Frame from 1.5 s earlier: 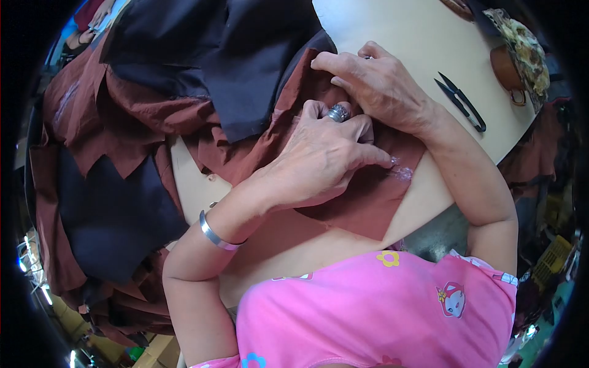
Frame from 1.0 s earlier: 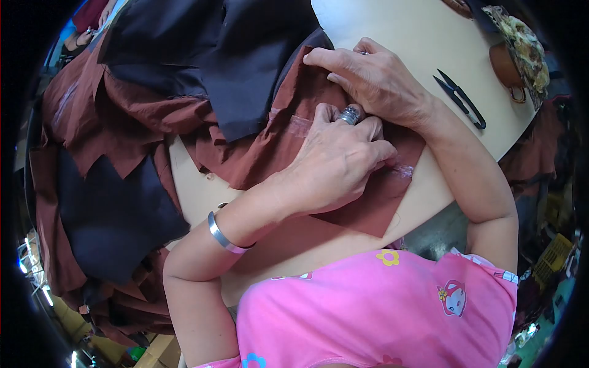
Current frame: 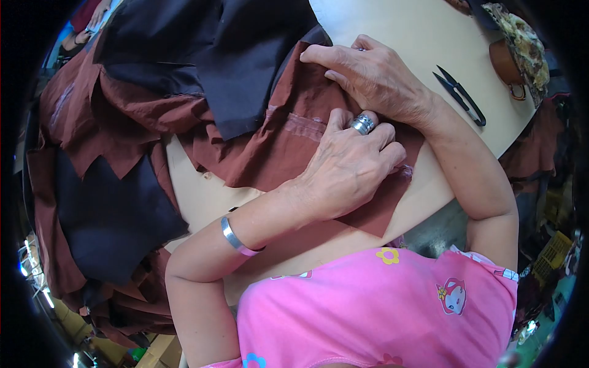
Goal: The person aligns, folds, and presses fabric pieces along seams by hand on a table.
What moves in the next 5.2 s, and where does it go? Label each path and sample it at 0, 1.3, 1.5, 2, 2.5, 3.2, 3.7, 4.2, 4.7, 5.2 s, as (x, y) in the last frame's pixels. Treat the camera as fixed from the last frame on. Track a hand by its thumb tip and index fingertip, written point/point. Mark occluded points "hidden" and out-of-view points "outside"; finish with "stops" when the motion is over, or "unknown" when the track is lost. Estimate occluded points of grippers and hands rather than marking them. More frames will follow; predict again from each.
rust-brown garment with black lining: (269, 109) (267, 112) (266, 110) (269, 109) (253, 102) (220, 66) (238, 84) (244, 77) stops
left hand: (390, 168)/(391, 162) (387, 173)/(392, 174) (388, 164)/(392, 163) (377, 172)/(397, 178) (242, 64)/(238, 41) (186, 49)/(173, 39) (298, 162)/(317, 143) (349, 172)/(373, 152) (354, 183)/(378, 157) (355, 191)/(382, 174)
right hand: (331, 77)/(304, 59) (335, 77)/(309, 53) (367, 85)/(349, 44) (366, 102)/(336, 70) (371, 83)/(347, 61) (362, 73)/(340, 50) (366, 63)/(353, 30) (394, 106)/(380, 58) (394, 116)/(381, 69) (394, 116)/(381, 73)

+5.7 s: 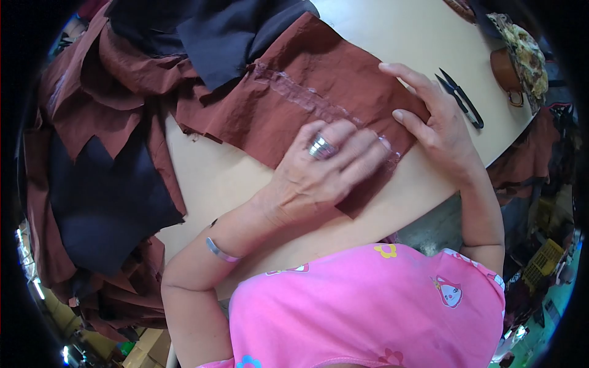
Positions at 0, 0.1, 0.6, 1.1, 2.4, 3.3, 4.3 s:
left hand: (351, 172)/(381, 148) (346, 164)/(370, 135) (351, 174)/(376, 146) (343, 160)/(361, 128) (319, 153)/(338, 131) (326, 162)/(363, 136) (297, 136)/(333, 103)
right hand: (395, 113)/(386, 65) (393, 109)/(382, 57) (394, 101)/(384, 54) (391, 94)/(377, 32) (376, 117)/(368, 33) (377, 78)/(356, 20) (348, 65)/outside

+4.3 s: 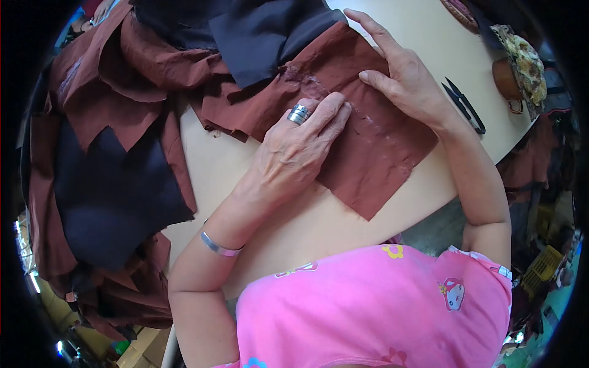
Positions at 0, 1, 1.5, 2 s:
left hand: (314, 136)/(350, 107) (322, 143)/(339, 118) (316, 141)/(346, 122) (313, 137)/(346, 118)
right hand: (363, 72)/(350, 11) (371, 81)/(351, 13) stops

